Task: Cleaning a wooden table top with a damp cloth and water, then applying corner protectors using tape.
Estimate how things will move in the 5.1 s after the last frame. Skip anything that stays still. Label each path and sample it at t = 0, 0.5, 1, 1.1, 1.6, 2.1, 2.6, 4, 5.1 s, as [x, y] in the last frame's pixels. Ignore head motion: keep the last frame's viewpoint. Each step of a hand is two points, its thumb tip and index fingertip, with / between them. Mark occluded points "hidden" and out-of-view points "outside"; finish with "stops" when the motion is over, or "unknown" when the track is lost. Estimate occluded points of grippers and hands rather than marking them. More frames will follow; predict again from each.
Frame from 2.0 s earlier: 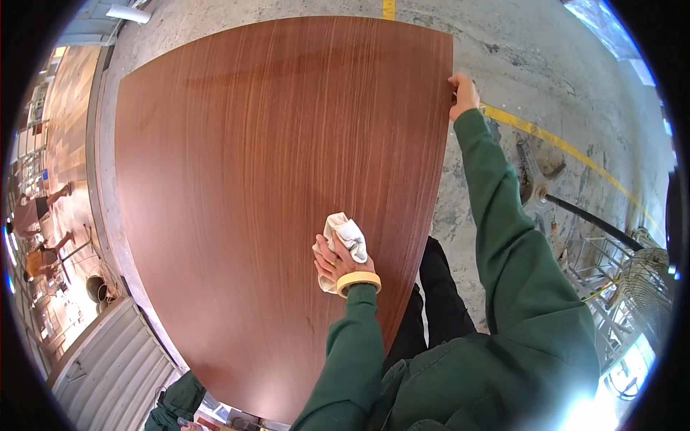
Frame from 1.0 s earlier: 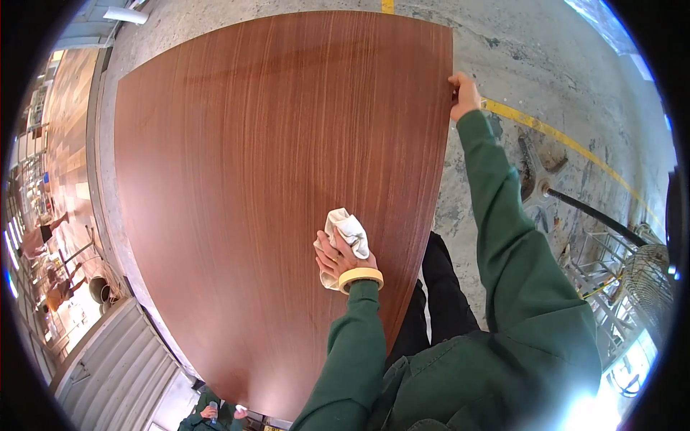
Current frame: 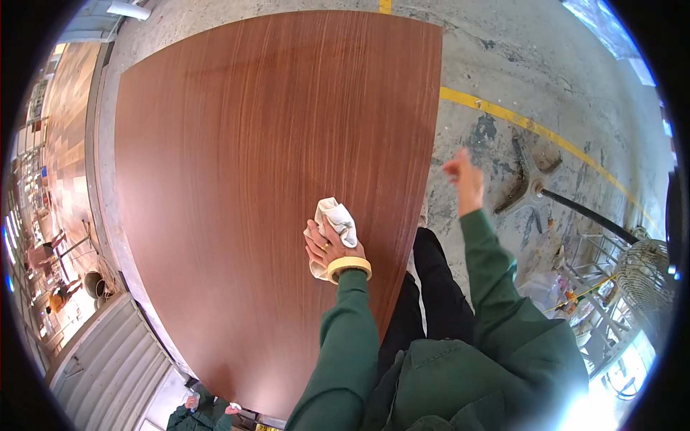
white cloth: [333, 228] [411, 183] [449, 31] [493, 51] [434, 116] [436, 38] [435, 32] [447, 36] [447, 54]
roll of masking tape: [349, 266] [371, 292] [341, 256] [343, 259] [342, 260] [340, 261] hidden hidden hidden
left hand: [347, 236]/[322, 220] [404, 246]/[382, 210] [311, 222]/[286, 227] [313, 225]/[288, 231] unknown
right hand: [458, 155]/[446, 165] [421, 205]/[415, 186] [454, 68]/[459, 66] [490, 38]/[491, 51] [421, 130]/[427, 110] [439, 38]/[436, 50] [438, 35]/[437, 42] [437, 34]/[438, 39] [442, 37]/[442, 43]

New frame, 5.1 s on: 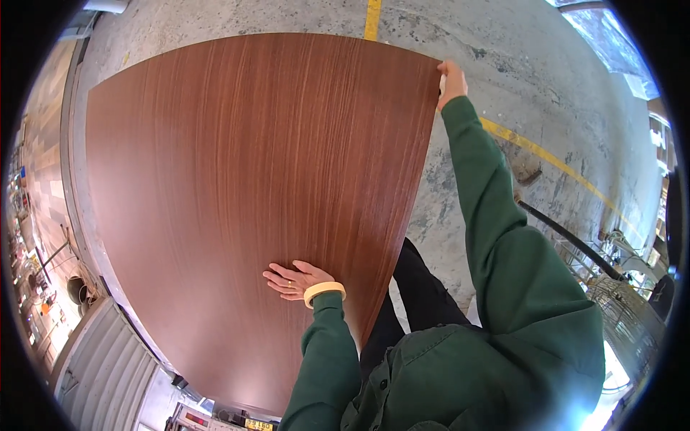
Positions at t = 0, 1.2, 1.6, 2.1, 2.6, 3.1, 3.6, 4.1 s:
white cloth: [443, 82] [440, 87] [441, 83] [439, 95] [442, 88] [440, 107] [443, 79] [441, 91]
right hand: [441, 64]/[440, 69] [440, 64]/[441, 71] [440, 64]/[439, 69] [439, 74]/[436, 80] [439, 73]/[441, 78] [438, 84]/[437, 89] [445, 67]/[442, 72] [440, 68]/[437, 73]

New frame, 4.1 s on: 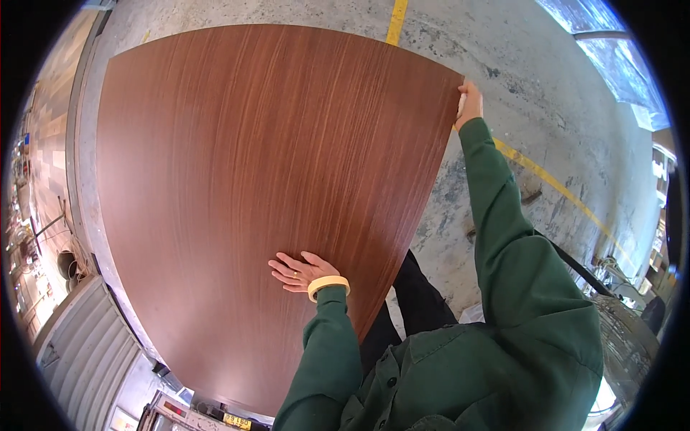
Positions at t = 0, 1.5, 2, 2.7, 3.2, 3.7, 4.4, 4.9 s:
white cloth: [461, 102] [559, 80] [364, 122] [280, 354] [391, 381] outside outside outside
roll of masking tape: hidden [349, 269] [334, 274] [411, 373] [450, 364] [415, 428] outside outside
right hand: [463, 81]/[460, 85] [542, 80]/[550, 70] [351, 132]/[350, 98] [302, 358]/[285, 357] [384, 384]/[384, 378] outside/[373, 429] outside outside

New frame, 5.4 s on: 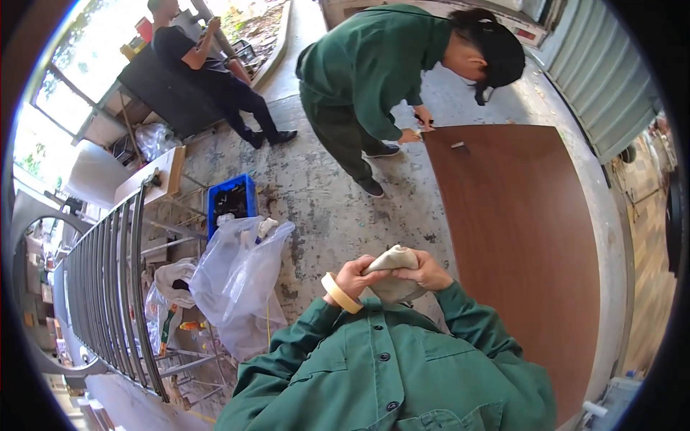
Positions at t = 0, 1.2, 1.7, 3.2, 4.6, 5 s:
white cloth: [395, 272] [247, 225] [243, 204] [239, 208] [239, 208] hidden
roll of masking tape: [341, 294] [219, 298] [260, 302] [281, 306] [214, 238] [243, 229]
left hand: [386, 274]/[387, 267] [229, 274]/[231, 277] [268, 280]/[267, 292] [295, 292]/[290, 296] [223, 218]/[229, 218] [268, 238]/[277, 234]
right hand: [395, 276]/[389, 261] [248, 216]/[250, 215] [238, 201]/[244, 200] [249, 227]/[250, 218] [231, 232]/[227, 225] [276, 250]/[285, 243]

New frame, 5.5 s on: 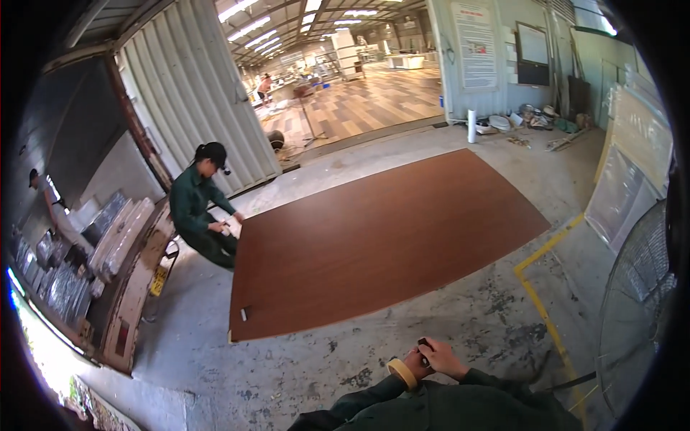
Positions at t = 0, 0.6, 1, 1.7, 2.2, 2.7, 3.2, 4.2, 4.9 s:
roll of masking tape: [402, 374] [455, 287] [497, 264] [502, 242] [536, 215] [574, 192] [555, 172] [476, 155] [462, 171]
black corner protector: hidden [471, 259] [528, 235] [518, 202] [536, 182] [549, 168] [558, 157] [500, 123] [470, 139]
black corner protector: hidden hidden [512, 250] hidden hidden hidden [561, 179] [474, 157] hidden
left hand: [434, 368]/[433, 356] [478, 283]/[481, 282] [521, 254]/[518, 251] [521, 239]/[520, 238] [539, 221]/[541, 221] [576, 191]/[578, 188] [557, 169]/[554, 171] [479, 154]/[473, 156] [466, 165]/[461, 170]
right hand: [420, 347]/[419, 344] [477, 263]/[476, 267] [529, 237]/[529, 239] [514, 210]/[514, 205] [540, 205]/[543, 206] [574, 190]/[574, 192] [559, 156]/[555, 154] [500, 122]/[500, 124] [470, 137]/[469, 140]

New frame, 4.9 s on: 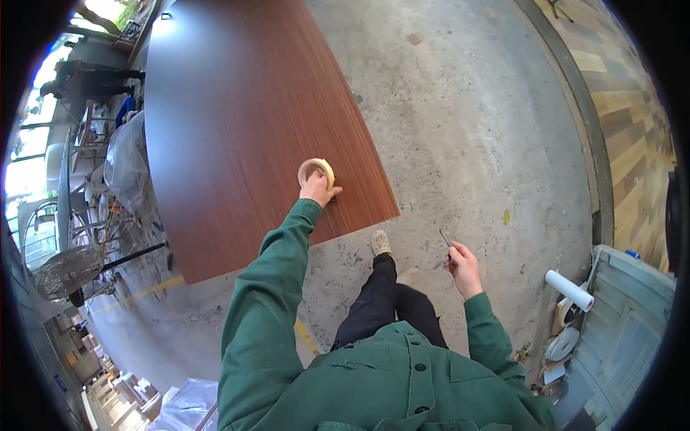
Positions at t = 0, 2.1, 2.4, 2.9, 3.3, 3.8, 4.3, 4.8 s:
roll of masking tape: [316, 175] [296, 178] stops
black corner protector: [450, 246] [396, 218] [394, 218] [395, 218] [381, 228] [392, 219] stops
black corner protector: hidden [328, 198] [328, 198] [329, 188] [367, 190] [414, 222] [394, 222] [395, 233]
left hand: [340, 192]/[327, 175] [391, 218]/[392, 219] [388, 219]/[389, 221] [387, 234]/[394, 227] [389, 223]/[389, 221] [386, 219]/[387, 221] stops
right hand: [453, 249]/[449, 243] [427, 201]/[422, 202] [429, 166]/[424, 166] [339, 204]/[337, 201] [383, 193]/[379, 193] [421, 212]/[408, 211] [402, 213]/[394, 211] [402, 219]/[393, 220]

